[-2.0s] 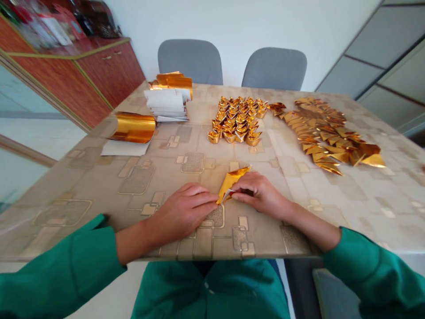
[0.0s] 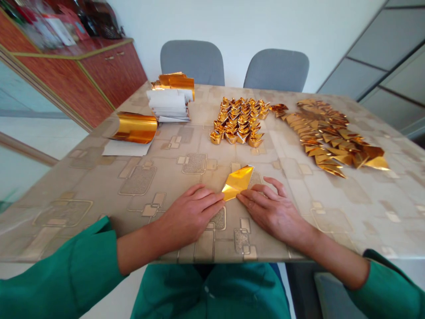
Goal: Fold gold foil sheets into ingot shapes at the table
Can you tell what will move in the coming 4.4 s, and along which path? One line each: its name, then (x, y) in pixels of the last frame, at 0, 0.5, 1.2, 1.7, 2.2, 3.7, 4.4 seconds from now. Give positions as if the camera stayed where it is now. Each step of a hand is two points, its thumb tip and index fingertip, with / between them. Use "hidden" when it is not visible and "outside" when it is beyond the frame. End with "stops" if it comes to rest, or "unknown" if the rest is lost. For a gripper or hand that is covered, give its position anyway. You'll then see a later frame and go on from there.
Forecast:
left hand: (212, 213)/(225, 205) (221, 208)/(228, 203) (231, 202)/(226, 200) (230, 193)/(226, 192) (229, 181)/(230, 184) (223, 199)/(235, 189) (222, 201)/(235, 189)
right hand: (248, 204)/(237, 198) (250, 203)/(240, 198) (250, 201)/(245, 201) (243, 171)/(240, 170) (254, 178)/(254, 182) (242, 179)/(244, 180) (243, 178)/(246, 180)

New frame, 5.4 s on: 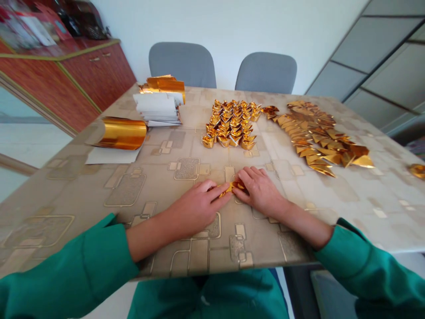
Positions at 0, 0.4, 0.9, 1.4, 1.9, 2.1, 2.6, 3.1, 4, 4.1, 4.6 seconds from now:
left hand: (218, 207)/(231, 196) (217, 211)/(229, 195) (216, 215)/(224, 197) (218, 215)/(225, 196) (218, 214)/(225, 198) (218, 214)/(227, 196) (220, 210)/(229, 195) (227, 190)/(223, 186) (228, 193)/(222, 186) (227, 195)/(221, 189) (231, 190)/(231, 186)
right hand: (234, 188)/(238, 184) (236, 189)/(240, 185) (247, 209)/(238, 191) (241, 206)/(235, 190) (243, 195)/(237, 182) (251, 188)/(244, 180) (243, 184)/(243, 184) (242, 184)/(239, 182) (236, 185)/(235, 186) stops

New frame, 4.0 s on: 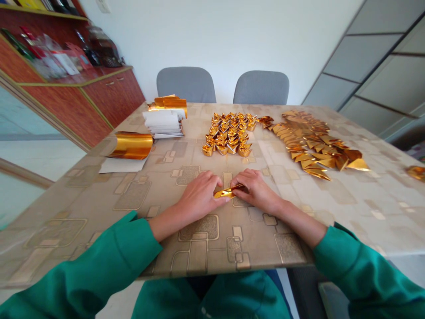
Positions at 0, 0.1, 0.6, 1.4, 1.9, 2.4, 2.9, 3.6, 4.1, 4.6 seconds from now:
folded gold foil sheet: (226, 192) (227, 194) (226, 190) (230, 179) (227, 184) (224, 179) (222, 176) (224, 182) (223, 178) (223, 178)
left hand: (226, 197)/(220, 190) (225, 199)/(219, 194) (228, 194)/(228, 190) (226, 182)/(224, 179) (229, 184)/(223, 186) (225, 178)/(217, 180) (222, 176)/(215, 177) (223, 182)/(219, 180) (224, 183)/(218, 182) (229, 185)/(227, 182)
right hand: (233, 190)/(233, 190) (233, 190)/(233, 191) (234, 189)/(233, 190) (238, 177)/(241, 180) (238, 175)/(236, 176) (227, 184)/(232, 188) (230, 183)/(238, 193) (232, 194)/(226, 189) (232, 194)/(228, 189) (229, 185)/(237, 188)

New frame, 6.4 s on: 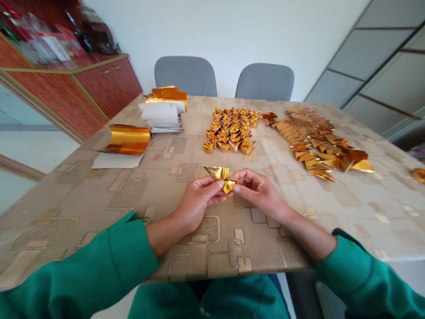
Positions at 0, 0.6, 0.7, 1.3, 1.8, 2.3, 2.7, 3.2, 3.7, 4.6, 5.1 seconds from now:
folded gold foil sheet: (224, 178) (226, 179) (226, 180) (220, 176) (223, 178) (223, 178) (220, 176) (222, 177) (222, 177) (229, 169) (225, 171)
left hand: (229, 182)/(226, 185) (232, 185)/(230, 186) (233, 186)/(232, 187) (227, 180)/(220, 176) (229, 182)/(221, 177) (230, 183)/(223, 177) (228, 182)/(222, 177) (229, 184)/(222, 175) (228, 183)/(219, 176) (227, 184)/(234, 178) (222, 176)/(222, 173)
right hand: (233, 188)/(234, 182) (231, 189)/(238, 185) (230, 189)/(237, 186) (231, 186)/(237, 187) (233, 185)/(237, 188) (232, 186)/(240, 190) (234, 181)/(235, 189) (229, 189)/(230, 194) (233, 183)/(233, 197) (239, 176)/(243, 187) (241, 174)/(242, 182)

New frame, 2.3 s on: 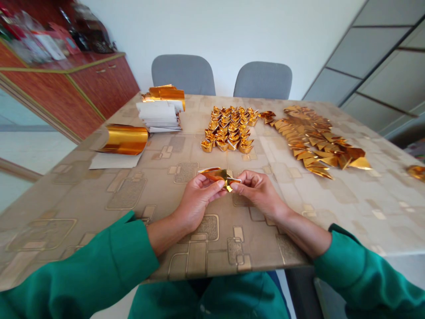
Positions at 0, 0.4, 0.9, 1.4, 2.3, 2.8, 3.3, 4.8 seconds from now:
folded gold foil sheet: (222, 177) (219, 175) (221, 176) (221, 176) (228, 168) (224, 170) (229, 182) (229, 180)
left hand: (228, 182)/(222, 176) (227, 181)/(221, 176) (228, 182)/(221, 174) (227, 182)/(218, 175) (225, 183)/(233, 177) (221, 175)/(220, 172) (229, 181)/(222, 180) (231, 185)/(225, 186)
right hand: (231, 185)/(239, 188) (233, 180)/(234, 187) (228, 188)/(229, 193) (232, 182)/(232, 196) (238, 175)/(241, 185) (239, 173)/(241, 181) (231, 182)/(238, 185) (230, 187)/(236, 188)

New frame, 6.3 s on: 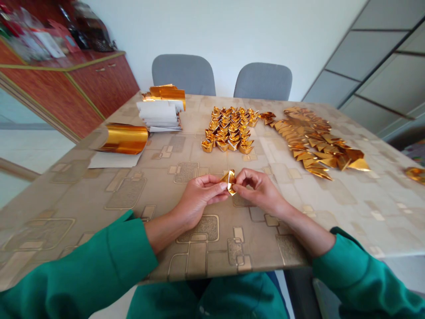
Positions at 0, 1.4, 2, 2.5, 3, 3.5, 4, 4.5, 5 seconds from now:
right hand: (232, 186)/(240, 190) (233, 193)/(237, 195) (230, 189)/(236, 190) (231, 187)/(238, 180) (230, 187)/(241, 191) (230, 188)/(238, 191) stops

